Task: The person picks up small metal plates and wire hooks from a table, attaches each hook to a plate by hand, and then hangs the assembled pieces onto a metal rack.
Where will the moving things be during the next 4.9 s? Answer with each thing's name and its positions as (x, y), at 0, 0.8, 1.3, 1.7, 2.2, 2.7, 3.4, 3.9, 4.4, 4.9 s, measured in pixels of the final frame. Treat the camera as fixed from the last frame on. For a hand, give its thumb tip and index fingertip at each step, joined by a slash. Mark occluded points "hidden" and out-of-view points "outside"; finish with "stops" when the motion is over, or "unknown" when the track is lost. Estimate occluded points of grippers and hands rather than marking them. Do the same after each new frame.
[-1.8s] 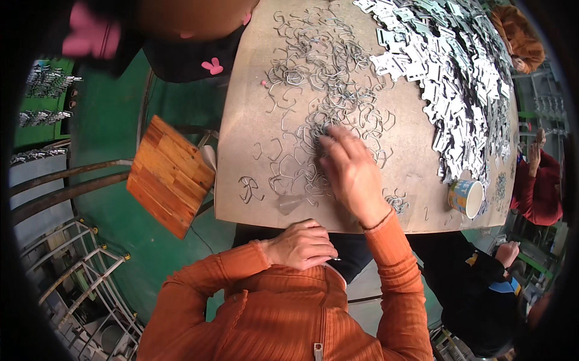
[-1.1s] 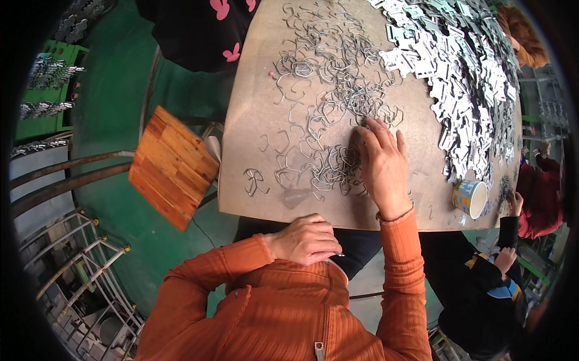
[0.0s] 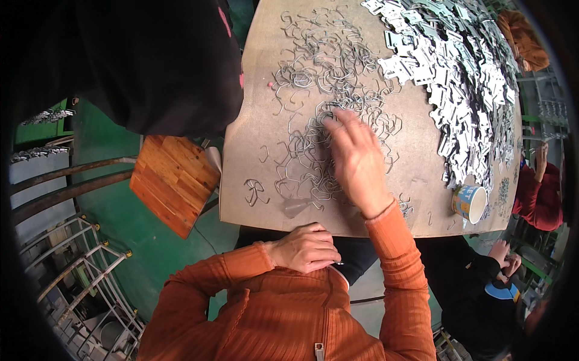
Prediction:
bent wire hook: hidden hidden hidden hidden hidden hidden hidden hidden (375, 101) (382, 198)
right hand: (336, 148)/(328, 130) (301, 109)/(305, 83) (308, 109)/(315, 85) (315, 80)/(330, 58) (311, 104)/(315, 90) (339, 109)/(335, 104) (368, 86)/(359, 72) (340, 63)/(336, 59) (373, 101)/(374, 96) (384, 201)/(390, 192)

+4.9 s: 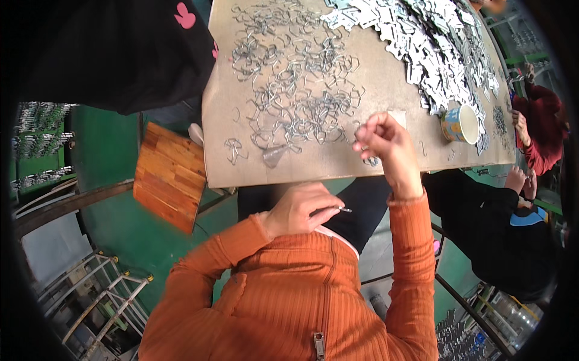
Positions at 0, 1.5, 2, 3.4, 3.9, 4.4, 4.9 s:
chain of metal plates and hooks: (345, 209) (363, 205) (359, 202) (347, 198) (351, 199) (356, 206) (354, 201)
slotted metal plate: hidden hidden hidden hidden (415, 128) (370, 184) (369, 197)
bent wire hook: (358, 129) (366, 214) (362, 210) (348, 204) (359, 206) (362, 209) hidden
left hand: (333, 211)/(338, 206) (390, 117)/(391, 113) (415, 76)/(432, 64) (423, 81)/(429, 71) (410, 133)/(409, 122) (366, 191)/(366, 173) (363, 200)/(367, 190)
right hand: (360, 131)/(366, 122) (365, 220)/(375, 228) (359, 215)/(369, 223) (348, 210)/(357, 216) (359, 212)/(368, 220) (361, 217)/(370, 225) (358, 211)/(367, 218)

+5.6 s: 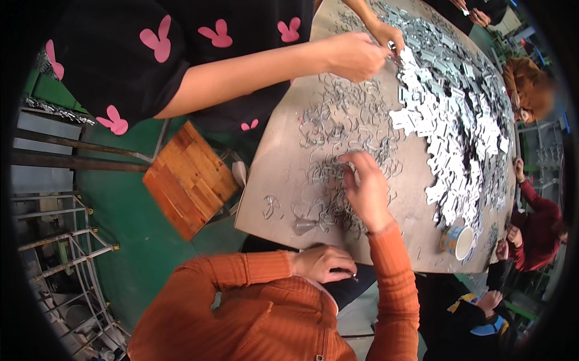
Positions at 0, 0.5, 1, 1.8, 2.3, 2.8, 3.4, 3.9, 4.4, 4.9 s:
slotted metal plate: hidden hidden hidden (406, 127) (396, 142) (443, 121) hidden hidden hidden hidden
right hand: (348, 171)/(345, 162) (339, 121)/(345, 116) (357, 115)/(350, 97) (393, 151)/(387, 134) (392, 143)/(401, 131) (434, 123)/(440, 123) (323, 186)/(337, 159) (344, 185)/(341, 170) (406, 170)/(401, 157) (381, 157)/(366, 143)

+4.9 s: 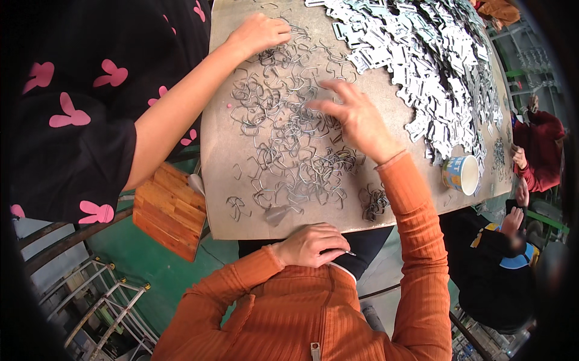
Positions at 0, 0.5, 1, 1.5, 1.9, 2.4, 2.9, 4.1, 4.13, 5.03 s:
right hand: (341, 108)/(317, 100) (347, 122)/(318, 110) (348, 121)/(321, 102) (359, 111)/(337, 99) (364, 95)/(335, 73) (346, 103)/(325, 88) (353, 114)/(334, 101) (332, 124)/(311, 102) (334, 125)/(314, 101) (372, 169)/(355, 153)

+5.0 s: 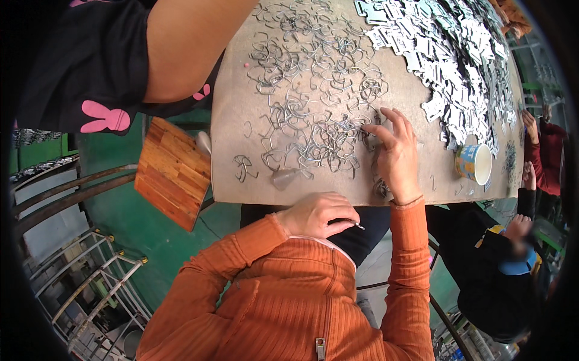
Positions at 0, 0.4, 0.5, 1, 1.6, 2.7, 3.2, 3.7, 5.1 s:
slotted metal plate: (358, 226) (356, 225) (357, 224) (357, 223) (357, 223) (357, 221) (356, 222) (373, 234) (391, 245)
bent wire hook: hidden hidden hidden hidden hidden (360, 107) (374, 227) (386, 231) (395, 248)
left hand: (348, 226)/(354, 221) (347, 223)/(352, 220) (347, 223)/(353, 220) (347, 222)/(352, 219) (348, 222)/(353, 219) (350, 221)/(354, 218) (357, 225)/(361, 220) (361, 229)/(370, 227) (391, 82)/(400, 70)
right hand: (385, 143)/(369, 125) (381, 147)/(368, 137) (390, 141)/(379, 133) (366, 101)/(366, 98) (392, 125)/(384, 117) (358, 119)/(362, 118) (381, 231)/(390, 224) (390, 237)/(395, 240) (391, 254)/(396, 263)

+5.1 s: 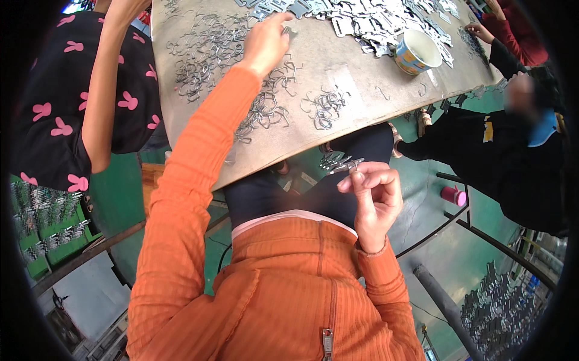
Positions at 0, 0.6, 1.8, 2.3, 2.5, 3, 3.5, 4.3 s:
chain of metal plates and hooks: (337, 163) (313, 168) hidden (273, 173) (269, 174) (287, 169) (309, 163) (308, 167)
slotted metal plate: (346, 165) (319, 165) hidden hidden hidden hidden hidden hidden
slotted metal plate: (288, 32) (307, 132) (326, 175) (317, 180) (314, 176) (309, 179) (329, 173) (319, 170)
bent wire hook: (355, 167) (327, 165) hidden hidden hidden hidden hidden hidden
bent wire hook: hidden hidden hidden hidden (252, 76) (319, 171) (342, 178) (327, 174)
left hand: (284, 36)/(286, 22) (309, 140)/(307, 128) (321, 181)/(318, 171) (314, 186)/(311, 176) (310, 184)/(305, 177) (309, 182)/(303, 177) (308, 99)/(315, 93) (334, 35)/(327, 25)
right hand: (354, 176)/(365, 183) (329, 173)/(337, 178) (274, 80)/(276, 77) (247, 64)/(245, 65) (261, 77)/(262, 70) (322, 181)/(335, 172) (341, 187)/(359, 193) (327, 179)/(340, 185)

